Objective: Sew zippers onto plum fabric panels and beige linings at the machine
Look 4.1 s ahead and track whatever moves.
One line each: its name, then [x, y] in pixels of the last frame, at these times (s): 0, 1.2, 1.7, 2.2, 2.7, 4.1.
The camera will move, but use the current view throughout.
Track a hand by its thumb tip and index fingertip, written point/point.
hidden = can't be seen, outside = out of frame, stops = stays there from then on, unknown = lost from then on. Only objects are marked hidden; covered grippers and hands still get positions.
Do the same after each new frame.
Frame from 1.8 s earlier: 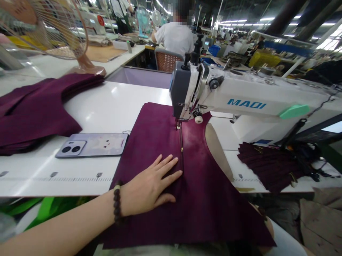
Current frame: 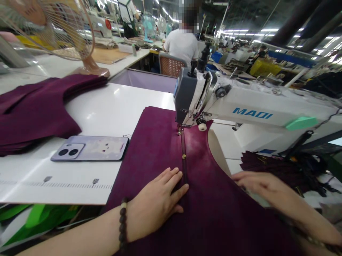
plum fabric panel with zipper: [184, 181] [181, 170] [179, 167] [175, 156] [173, 148] [172, 144]
beige lining piece: [218, 153] [217, 152] [214, 146] [211, 139] [211, 136] [213, 136]
left hand: [185, 208]/[189, 187] [185, 208]/[188, 184] [184, 191]/[187, 170] [182, 174]/[185, 158] [181, 163]/[185, 150] [182, 166]/[185, 153]
right hand: [249, 169]/[243, 173] [190, 167]/[184, 155] [188, 156]/[183, 145] [186, 145]/[183, 136] [185, 140]/[183, 133] [185, 138]/[182, 134]

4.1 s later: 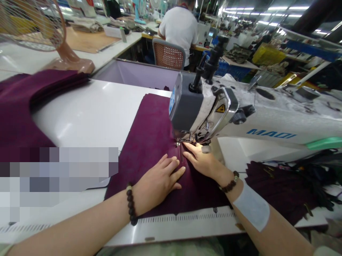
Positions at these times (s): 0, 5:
plum fabric panel with zipper: [170, 158] [216, 158]
beige lining piece: [218, 153] [208, 200]
left hand: [181, 186]/[185, 169] [170, 150]/[175, 151]
right hand: [185, 151]/[181, 145] [194, 199]/[187, 182]

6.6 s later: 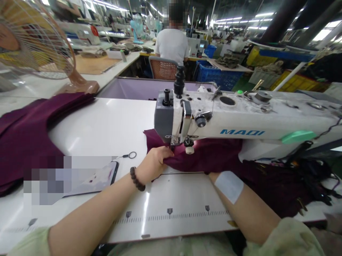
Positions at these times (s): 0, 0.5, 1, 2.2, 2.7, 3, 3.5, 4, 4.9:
plum fabric panel with zipper: [206, 156] [206, 157] [198, 161] [198, 163] [198, 164] [197, 163] [189, 160] [187, 159] [186, 158]
left hand: [173, 157]/[175, 162] [174, 160]/[172, 163] [173, 168]/[168, 166] [173, 181]/[170, 156] [173, 181]/[170, 155] [175, 180]/[171, 154] [176, 177]/[170, 154] [176, 174]/[171, 152] [175, 173]/[172, 151]

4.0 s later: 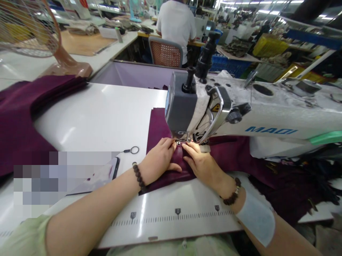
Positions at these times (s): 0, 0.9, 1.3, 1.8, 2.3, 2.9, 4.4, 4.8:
plum fabric panel with zipper: [195, 155] [193, 155] [192, 154] [194, 153] [199, 191] [194, 187] [191, 179] [193, 184]
left hand: [182, 171]/[177, 147] [181, 169]/[178, 146] [180, 168]/[177, 145] [181, 166]/[177, 144] [170, 152]/[173, 149] [176, 181]/[181, 157] [174, 173]/[179, 153] [166, 247]/[182, 201]
right hand: [186, 156]/[181, 145] [185, 156]/[180, 144] [185, 154]/[180, 144] [184, 154]/[181, 143] [199, 174]/[187, 171] [192, 169]/[182, 156] [189, 167]/[180, 153] [192, 162]/[180, 162]

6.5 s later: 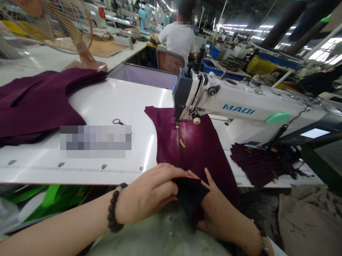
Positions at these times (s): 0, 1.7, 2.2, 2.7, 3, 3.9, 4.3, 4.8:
plum fabric panel with zipper: [191, 156] [186, 153] [181, 167] [180, 169] [179, 167] [181, 162] [180, 159] [179, 154]
left hand: [177, 190]/[180, 193] [202, 177]/[205, 200] [173, 144]/[176, 139] [176, 166]/[178, 146] [176, 167]/[179, 148] [176, 165]/[180, 150] [175, 158]/[180, 145] [175, 150]/[179, 139]
right hand: [193, 213]/[181, 179] [185, 173]/[183, 179] [183, 217]/[172, 186] [180, 152]/[177, 142] [183, 150]/[179, 143] [183, 152]/[180, 141] [182, 145]/[179, 135] [180, 138]/[179, 129]

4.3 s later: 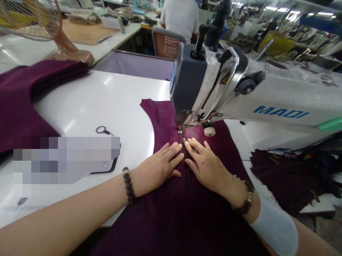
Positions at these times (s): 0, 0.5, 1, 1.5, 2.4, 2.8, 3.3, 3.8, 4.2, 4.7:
plum fabric panel with zipper: [186, 178] [184, 170] [185, 168] [186, 166] [185, 158] [184, 154] [182, 148] [183, 144] stops
left hand: [180, 175]/[185, 157] [179, 163]/[183, 148] [180, 170]/[182, 149] [183, 195]/[185, 170] [180, 180]/[185, 162] [185, 181]/[185, 158] [183, 170]/[184, 149] [181, 158]/[183, 141] [182, 152]/[183, 137] [182, 151]/[183, 137]
right hand: [187, 159]/[184, 144] [185, 149]/[183, 135] [188, 161]/[185, 143] [189, 165]/[184, 148] [188, 153]/[184, 138] [188, 149]/[184, 135] [186, 142]/[182, 131] [186, 134]/[184, 136] [189, 132]/[185, 136] [188, 131]/[185, 135]

